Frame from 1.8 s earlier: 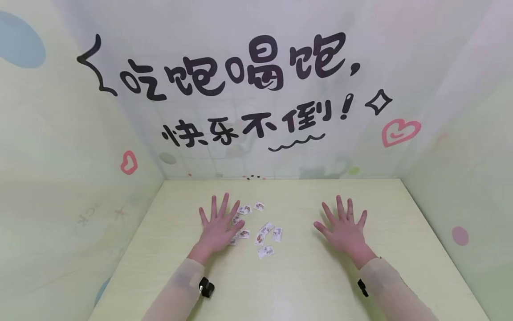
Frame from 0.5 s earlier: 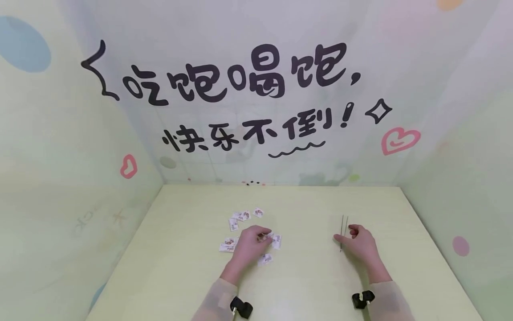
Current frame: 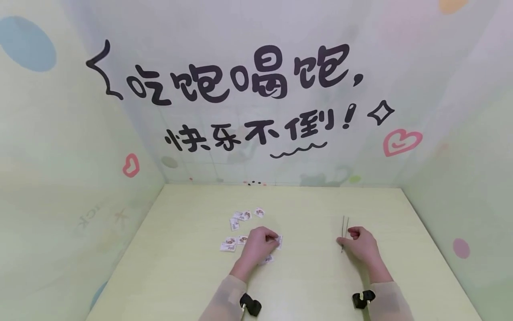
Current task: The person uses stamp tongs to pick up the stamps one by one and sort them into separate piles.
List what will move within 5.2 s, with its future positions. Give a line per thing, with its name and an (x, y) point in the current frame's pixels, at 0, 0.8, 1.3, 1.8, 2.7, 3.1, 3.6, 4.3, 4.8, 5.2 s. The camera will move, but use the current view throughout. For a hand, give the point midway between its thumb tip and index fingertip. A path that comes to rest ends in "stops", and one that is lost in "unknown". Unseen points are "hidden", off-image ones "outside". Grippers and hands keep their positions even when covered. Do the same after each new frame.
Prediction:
metal stamp tongs: (344, 234) (341, 228) (332, 225) (302, 238) (297, 244) (294, 243) (292, 243) (297, 239) (312, 247) (309, 249)
white stamp with purple picture: (279, 241) (279, 241) (280, 240) (280, 241) (280, 241) (280, 241) (280, 240) (283, 239) (301, 259) (301, 263)
left hand: (270, 239) (270, 241) (270, 241) (270, 241) (270, 240) (270, 240) (270, 240) (272, 233) (287, 246) (289, 255)
right hand: (335, 233) (337, 233) (326, 230) (295, 240) (292, 245) (287, 246) (285, 245) (290, 242) (304, 245) (302, 248)

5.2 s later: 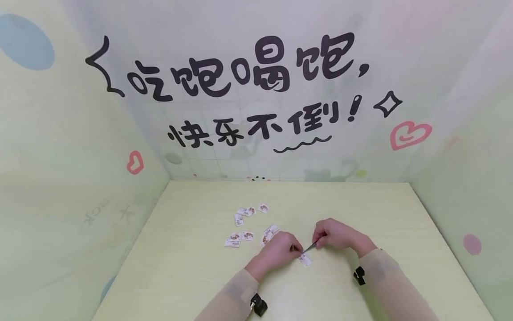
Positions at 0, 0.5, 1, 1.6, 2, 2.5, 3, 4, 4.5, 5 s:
metal stamp tongs: (313, 245) (315, 246) (321, 255) (320, 255) (315, 245) (310, 244) (313, 247) (314, 242) (323, 232) (326, 229)
white stamp with purple picture: (305, 259) (307, 260) (306, 257) (306, 256) (300, 254) (300, 253) (301, 249) (300, 240) (308, 230) (312, 227)
left hand: (293, 252) (293, 253) (292, 252) (291, 250) (289, 243) (289, 251) (289, 252) (286, 249) (262, 235) (259, 232)
right hand: (306, 244) (307, 247) (316, 258) (316, 255) (309, 244) (305, 241) (306, 249) (310, 245) (318, 233) (322, 230)

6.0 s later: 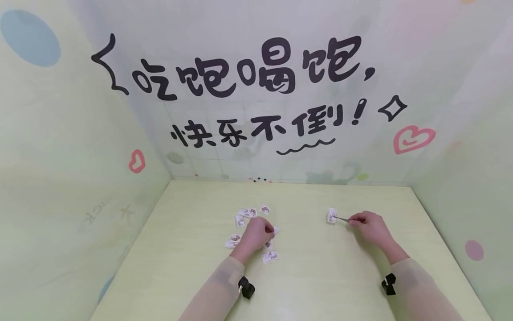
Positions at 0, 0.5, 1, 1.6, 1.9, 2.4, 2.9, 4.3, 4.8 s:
metal stamp tongs: (345, 220) (351, 218) (358, 216) (363, 216) (363, 216) (361, 215) (367, 214) (311, 224) (298, 229)
white stamp with purple picture: (332, 216) (338, 214) (344, 212) stops
right hand: (340, 221) (346, 219) (353, 217) (357, 217) (356, 218) (355, 217) (360, 216) (304, 225) (290, 230)

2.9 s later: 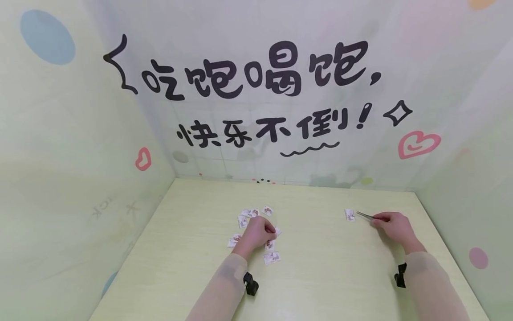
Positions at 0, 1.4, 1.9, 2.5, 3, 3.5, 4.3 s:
metal stamp tongs: (370, 218) (314, 226) (300, 231) (295, 234) (294, 233) (294, 234) (291, 238)
right hand: (363, 220) (306, 227) (293, 232) (287, 235) (286, 234) (286, 236) (284, 239)

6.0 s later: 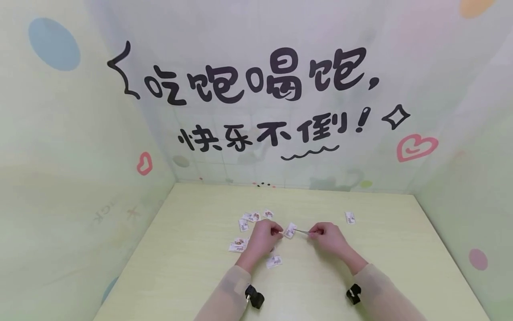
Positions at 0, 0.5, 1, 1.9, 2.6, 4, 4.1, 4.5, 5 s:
metal stamp tongs: (306, 233) (326, 247) (324, 247) (325, 253) stops
white stamp with purple picture: (290, 231) (311, 249) (312, 253) (312, 252) stops
left hand: (274, 233) (298, 244) (301, 254) (302, 253) (302, 253) (276, 253) (273, 256) (266, 261) (265, 262)
right hand: (301, 234) (321, 244) (320, 247) (320, 256) stops

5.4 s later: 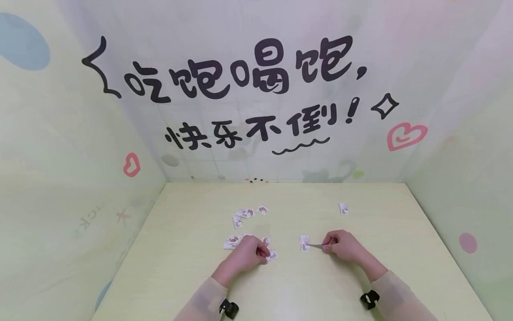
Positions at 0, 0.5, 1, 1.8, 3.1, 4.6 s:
metal stamp tongs: (319, 246) (329, 239) (352, 230) (364, 220) (364, 217) (337, 223)
white stamp with purple picture: (305, 243) (315, 235) (339, 222) (352, 212) stops
right hand: (314, 247) (323, 241) (347, 231) (360, 222) (359, 220) (330, 225)

